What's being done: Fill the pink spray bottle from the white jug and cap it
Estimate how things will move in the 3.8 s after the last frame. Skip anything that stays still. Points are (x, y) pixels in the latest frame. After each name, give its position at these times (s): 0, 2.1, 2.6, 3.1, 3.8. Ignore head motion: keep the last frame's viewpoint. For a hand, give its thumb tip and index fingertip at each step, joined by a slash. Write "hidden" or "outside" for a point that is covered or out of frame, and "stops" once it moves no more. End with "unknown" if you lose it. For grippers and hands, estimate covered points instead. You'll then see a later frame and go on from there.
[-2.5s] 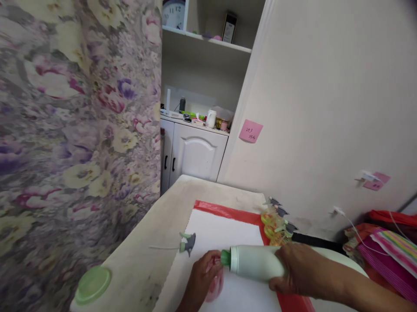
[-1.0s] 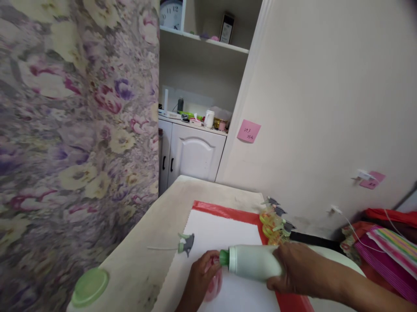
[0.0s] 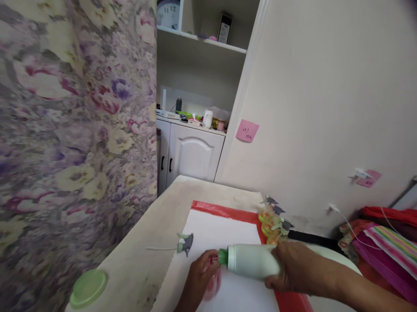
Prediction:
white detergent jug: (267, 263) (230, 220) stops
right hand: (273, 283)/(274, 276) (243, 216)/(241, 229) (248, 238)/(249, 234) (207, 292)/(221, 264) (211, 293)/(224, 265)

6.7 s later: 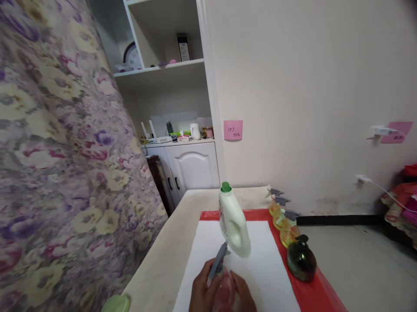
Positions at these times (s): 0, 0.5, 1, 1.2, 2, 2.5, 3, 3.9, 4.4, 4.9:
pink spray bottle: (224, 294) (225, 294) (226, 294) (226, 294) (223, 293) (220, 293) (219, 293) (220, 292) (220, 288) (220, 285)
grey and green trigger spray head: (218, 261) (220, 262) (222, 268) (220, 271) (218, 267) (215, 270) (217, 265) stops
left hand: (222, 273)/(221, 257) (226, 275)/(220, 262) (223, 277)/(219, 263) (221, 277)/(221, 268) (225, 299)/(217, 267) (226, 298)/(216, 270) (225, 299)/(215, 270) (225, 300)/(215, 269) (224, 296)/(214, 268) (224, 293)/(213, 267)

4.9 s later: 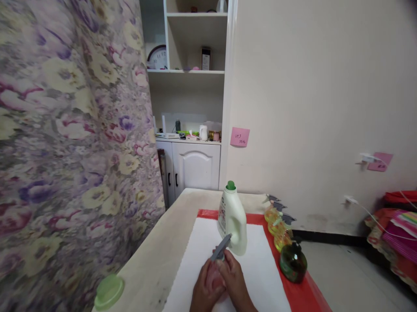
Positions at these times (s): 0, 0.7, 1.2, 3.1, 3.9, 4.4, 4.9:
pink spray bottle: (216, 276) (218, 275) (219, 274) (256, 285) (253, 288) (258, 285) (256, 285)
grey and green trigger spray head: (221, 249) (221, 248) (222, 247) (260, 253) (257, 259) (261, 252) (257, 254)
right hand: (218, 260)/(216, 251) (219, 277)/(224, 253) (216, 292)/(223, 257) (256, 303)/(257, 265) (248, 293)/(261, 271) (257, 286)/(259, 263) (257, 292)/(256, 264)

